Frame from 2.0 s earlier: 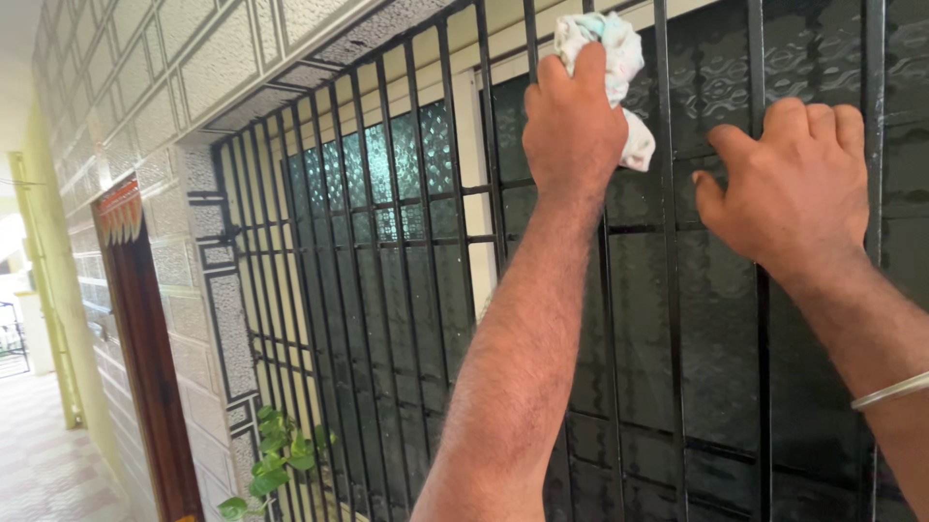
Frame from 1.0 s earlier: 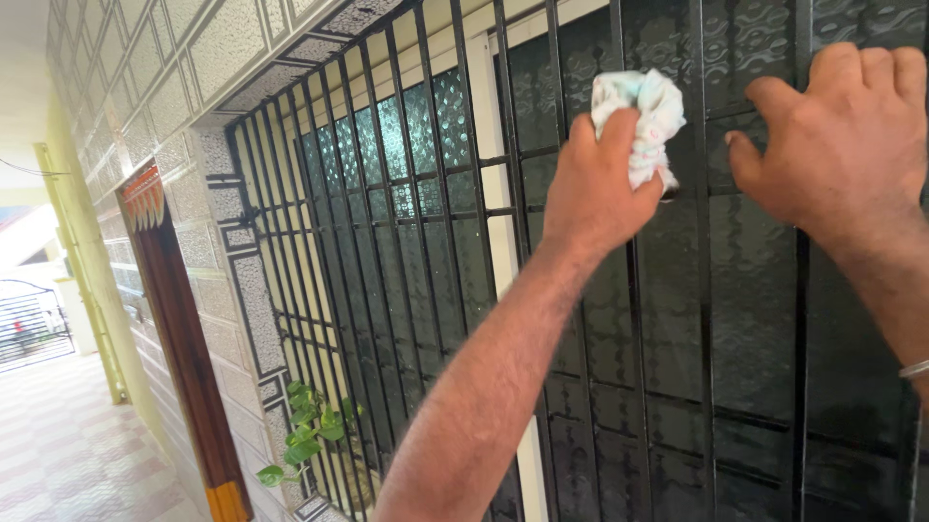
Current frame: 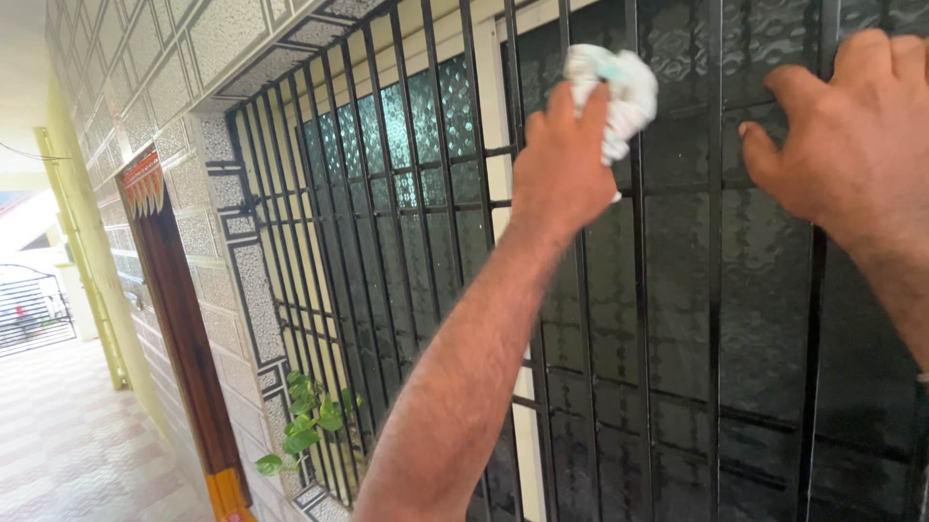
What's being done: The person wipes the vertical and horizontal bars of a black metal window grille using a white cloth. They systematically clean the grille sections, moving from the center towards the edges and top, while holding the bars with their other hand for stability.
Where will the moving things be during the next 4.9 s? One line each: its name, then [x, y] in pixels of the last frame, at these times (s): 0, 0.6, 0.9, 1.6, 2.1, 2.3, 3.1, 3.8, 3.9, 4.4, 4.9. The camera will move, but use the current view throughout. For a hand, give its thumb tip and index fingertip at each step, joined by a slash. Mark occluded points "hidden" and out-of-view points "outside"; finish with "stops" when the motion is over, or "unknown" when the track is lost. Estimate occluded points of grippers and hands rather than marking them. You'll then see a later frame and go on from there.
white patterned cloth: [620, 90] outside [586, 31] [648, 140] [647, 70] [627, 78] [604, 47] [656, 140] [651, 116] [650, 109] [663, 154]
left hand: [600, 164]/[604, 87] [613, 45]/outside [617, 89]/[571, 16] [647, 182]/[636, 130] [645, 115]/[633, 52] [622, 104]/[607, 45] [626, 103]/[588, 40] [645, 181]/[637, 136] [638, 159]/[631, 109] [648, 154]/[632, 100] [658, 189]/[650, 147]
right hand: [774, 136]/[798, 97] [781, 120]/[815, 85] [787, 119]/[828, 83] [743, 161]/[768, 135] [739, 153]/[768, 145] [724, 153]/[749, 149] [723, 154]/[749, 154] [749, 157]/[763, 147] [750, 156]/[764, 150] [756, 163]/[773, 161] [762, 168]/[776, 169]

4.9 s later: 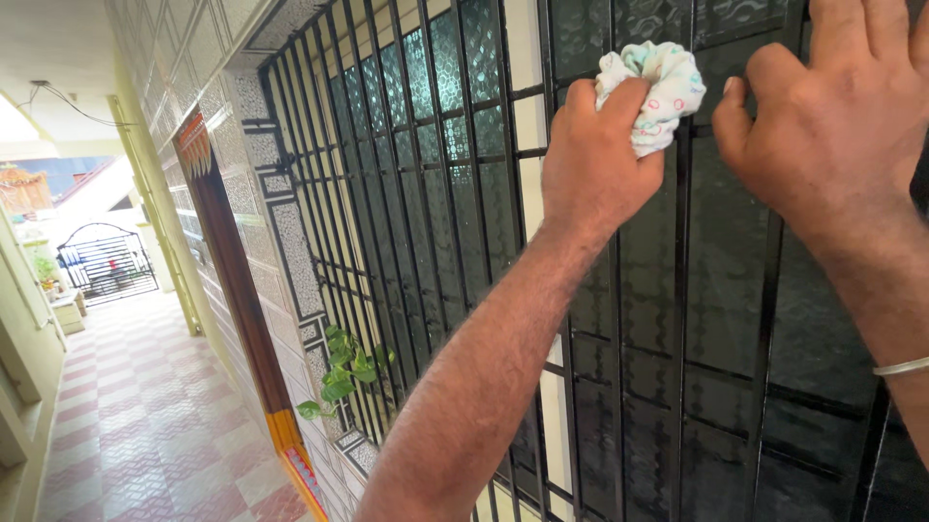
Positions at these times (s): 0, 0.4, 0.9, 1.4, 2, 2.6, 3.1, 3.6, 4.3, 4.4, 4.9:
white patterned cloth: [660, 90] [684, 117] outside [584, 74] outside [551, 21] [580, 46] outside [505, 4] outside [508, 18]
left hand: [655, 131]/[645, 81] [670, 167]/[678, 113] outside [574, 124]/[571, 76] outside [560, 75]/[538, 19] [573, 104]/[567, 53] [522, 54]/[504, 3] [521, 54]/outside [529, 31]/outside [526, 58]/outside
right hand: [774, 101]/[791, 101] [773, 100]/[785, 106] [754, 88]/[773, 88] [719, 115]/[737, 69] [619, 165]/[623, 119] [613, 169]/[618, 127] [638, 158]/[657, 149] [630, 151]/[658, 150] [639, 155]/[676, 148] [635, 155]/[671, 145] [650, 155]/[672, 138]

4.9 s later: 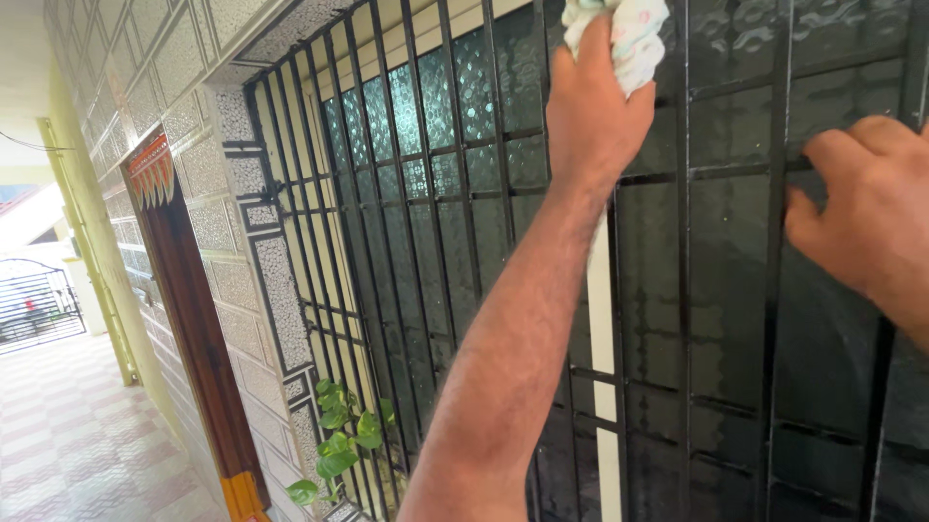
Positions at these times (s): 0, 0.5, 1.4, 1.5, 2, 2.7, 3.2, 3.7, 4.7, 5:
white patterned cloth: [627, 32] [668, 159] outside [649, 2] [710, 133] [596, 40] [623, 110] [593, 9] [618, 67] outside
left hand: [641, 79]/[609, 11] [648, 208]/[649, 158] outside [659, 29]/outside [687, 189]/[691, 136] [605, 103]/[581, 43] [619, 166]/[604, 110] outside [623, 124]/[592, 57] [606, 11]/outside
right hand: [786, 190]/[821, 172] [792, 191]/[821, 171] [833, 188]/[879, 167] [830, 191]/[878, 173] [829, 216]/[860, 185] [837, 184]/[839, 148] [684, 203]/[687, 158] [670, 210]/[693, 169] [688, 224]/[717, 178] [691, 220]/[720, 174]

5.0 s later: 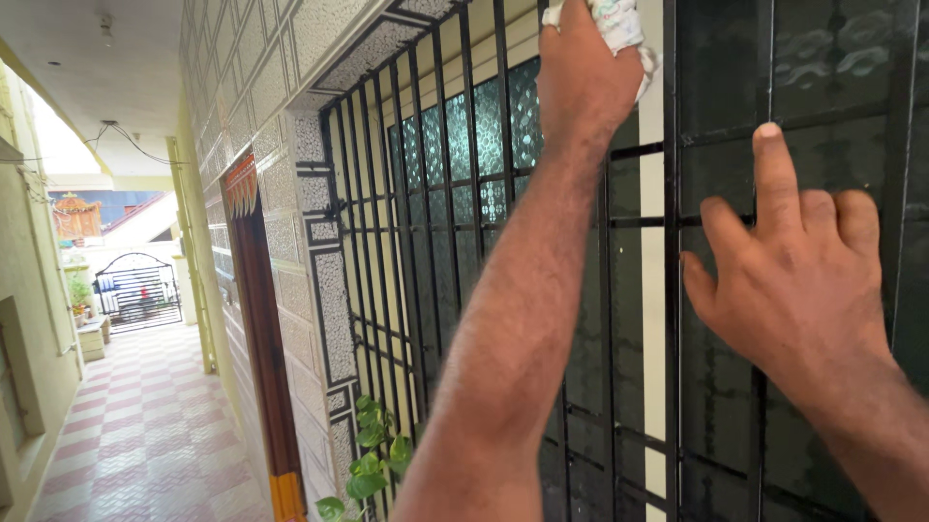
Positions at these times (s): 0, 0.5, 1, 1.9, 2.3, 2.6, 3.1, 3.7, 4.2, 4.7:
white patterned cloth: [614, 25] [625, 124] [626, 115] [653, 193] [649, 195] [659, 199] [614, 147] [561, 100] [528, 95] [530, 85]
left hand: [631, 55]/[584, 2] [640, 179]/[608, 127] [631, 173]/[598, 115] [640, 236]/[629, 208] [637, 239]/[625, 209] [642, 243]/[632, 210] [613, 200]/[591, 147] [567, 159]/[533, 81] [506, 183]/[492, 153] [510, 178]/[504, 195]
right hand: [702, 257]/[732, 214] [706, 263]/[731, 214] [705, 253]/[726, 209] [713, 245]/[728, 202] [728, 240]/[748, 208] [713, 243]/[732, 210] [691, 226]/[677, 195] [590, 186]/[559, 97] [530, 161]/[524, 104] [534, 111]/[534, 75]

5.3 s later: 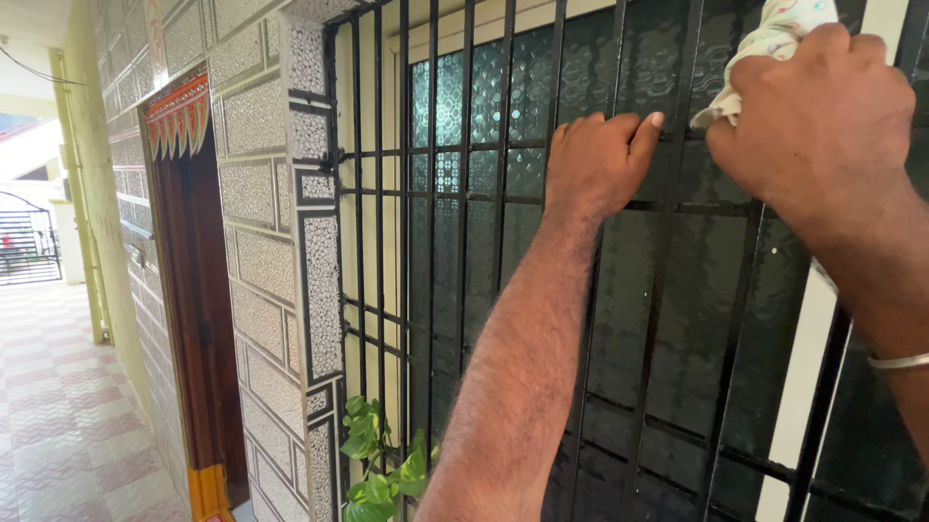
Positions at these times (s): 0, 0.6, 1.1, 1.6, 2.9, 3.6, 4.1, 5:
white patterned cloth: [777, 36] [758, 37] [774, 35] [791, 33] [757, 114] outside outside outside
left hand: [658, 118]/[634, 149] [662, 116]/[638, 143] [659, 119]/[636, 149] [669, 115]/[645, 141] [664, 114]/[641, 141] [655, 116]/[635, 139] [654, 107]/[633, 135] [631, 134]/[626, 137]
right hand: [736, 116]/[762, 85] [717, 112]/[752, 94] unknown

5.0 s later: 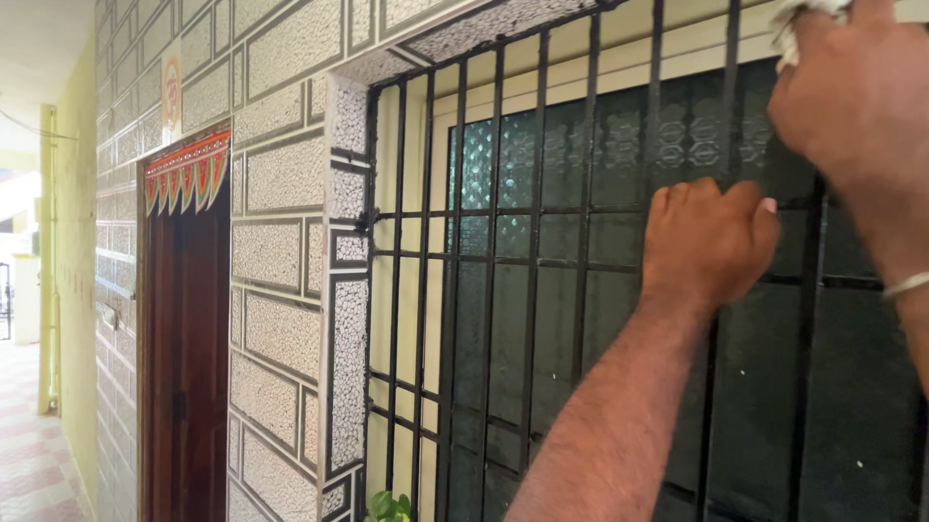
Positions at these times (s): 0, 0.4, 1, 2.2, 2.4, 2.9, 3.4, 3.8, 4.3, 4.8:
white patterned cloth: [801, 20] [814, 38] [883, 168] [832, 124] [798, 38] [847, 125] [844, 193] [811, 81] [809, 89] [808, 96]
left hand: [765, 205]/[748, 208] [763, 200]/[743, 206] [792, 252]/[767, 208] [762, 233]/[760, 204] [766, 232]/[759, 206] [776, 227]/[758, 203] [754, 236]/[754, 211] [757, 229]/[755, 201] [766, 235]/[765, 196] [761, 238]/[760, 200]
right hand: [793, 65]/[811, 39] [789, 114]/[801, 91] [806, 219]/[824, 216] [775, 59]/[794, 43] [792, 66]/[809, 53] [806, 177]/[825, 177] [802, 247]/[826, 235] [836, 155]/[842, 154] [752, 161]/[758, 158] [798, 159]/[812, 149]

